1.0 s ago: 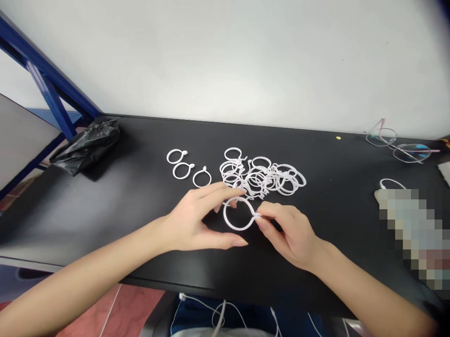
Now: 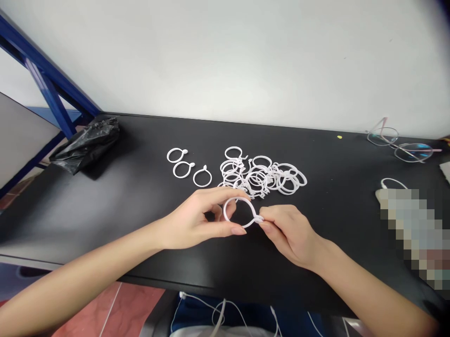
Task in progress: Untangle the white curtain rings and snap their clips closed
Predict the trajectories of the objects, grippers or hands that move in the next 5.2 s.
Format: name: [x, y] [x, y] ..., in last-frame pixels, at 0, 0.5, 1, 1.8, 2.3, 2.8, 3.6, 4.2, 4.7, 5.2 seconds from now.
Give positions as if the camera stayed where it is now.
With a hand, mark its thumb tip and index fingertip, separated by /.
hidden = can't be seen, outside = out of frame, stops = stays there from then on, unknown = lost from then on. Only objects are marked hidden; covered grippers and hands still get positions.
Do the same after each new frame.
white curtain ring: [239, 213] [240, 213] [239, 214] [186, 143] [185, 144] [194, 160] [188, 159] [190, 157] stops
white curtain ring: [233, 153] [233, 153] [233, 153] [233, 153] [233, 153] [233, 153] [231, 145] [245, 183] [239, 193] [239, 199]
tangled pile of white curtain rings: [262, 178] [262, 178] [262, 178] [262, 178] [280, 173] [295, 175] [290, 176] stops
left hand: [244, 232]/[253, 204] [244, 231]/[251, 207] [245, 231]/[249, 212] [196, 149]/[193, 135] [195, 150]/[189, 136] [199, 164]/[198, 155] [196, 156]/[192, 152] [263, 191]/[251, 174] [254, 200]/[253, 189] [258, 205]/[254, 196]
right hand: [263, 222]/[261, 231] [261, 222]/[260, 232] [262, 224]/[260, 236] [243, 209]/[234, 202] [242, 179]/[234, 171] [252, 174]/[242, 153] [243, 151]/[238, 149] [264, 186]/[260, 186] [260, 202]/[261, 215] [266, 204]/[262, 218]

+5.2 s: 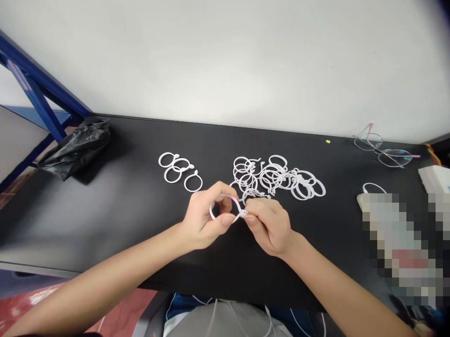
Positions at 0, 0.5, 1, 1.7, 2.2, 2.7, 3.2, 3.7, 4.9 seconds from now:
white curtain ring: [224, 208] [224, 209] [223, 210] [223, 209] [224, 210] [218, 197] [215, 181] [214, 182] [187, 164]
left hand: [236, 220]/[238, 205] [232, 205]/[235, 206] [230, 203]/[234, 207] [227, 201]/[232, 207] [227, 198]/[232, 211] [217, 183]/[229, 198] [224, 171]/[225, 177] [230, 172]/[221, 178] [204, 170]/[215, 168]
right hand: [247, 214]/[246, 226] [248, 216]/[244, 226] [248, 216]/[242, 227] [245, 215]/[242, 228] [249, 220]/[247, 232] [265, 212]/[259, 226] [262, 210]/[257, 224] stops

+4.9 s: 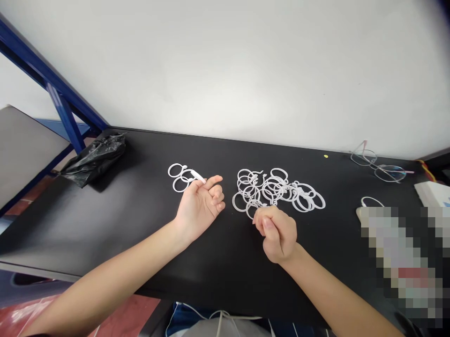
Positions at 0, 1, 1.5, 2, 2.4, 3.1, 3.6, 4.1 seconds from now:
white curtain ring: [279, 174] [279, 174] [279, 174] [279, 174] [278, 173] [244, 191] [240, 193] [239, 193]
left hand: [210, 181]/[221, 179] [199, 178]/[220, 173] [198, 176]/[219, 172] [215, 175]/[227, 183] [217, 176]/[228, 185] [233, 181]/[239, 195] [236, 186]/[234, 200] [234, 185]/[231, 199]
right hand: [264, 219]/[262, 234] [261, 216]/[260, 233] [263, 216]/[261, 233] [276, 180]/[272, 174] [270, 182]/[267, 182] [250, 201]/[243, 211] [254, 202]/[246, 209] [257, 199]/[254, 197]

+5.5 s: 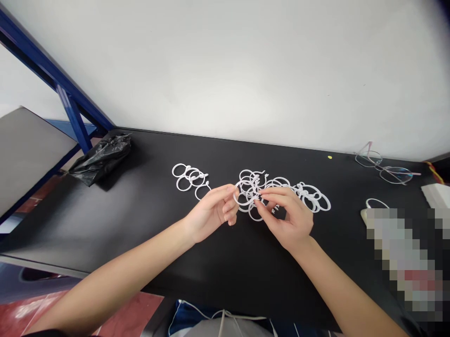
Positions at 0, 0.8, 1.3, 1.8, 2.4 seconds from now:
white curtain ring: [244, 193] [243, 193] [238, 202] [236, 213] [233, 217]
left hand: [236, 186]/[234, 200] [236, 185]/[237, 197] [254, 212]/[246, 193] [255, 217]/[243, 215] [246, 208]/[239, 223]
right hand: [261, 199]/[260, 201] [259, 200]/[255, 200] [256, 208]/[250, 207] [252, 216]/[251, 220] [251, 218]/[250, 232]

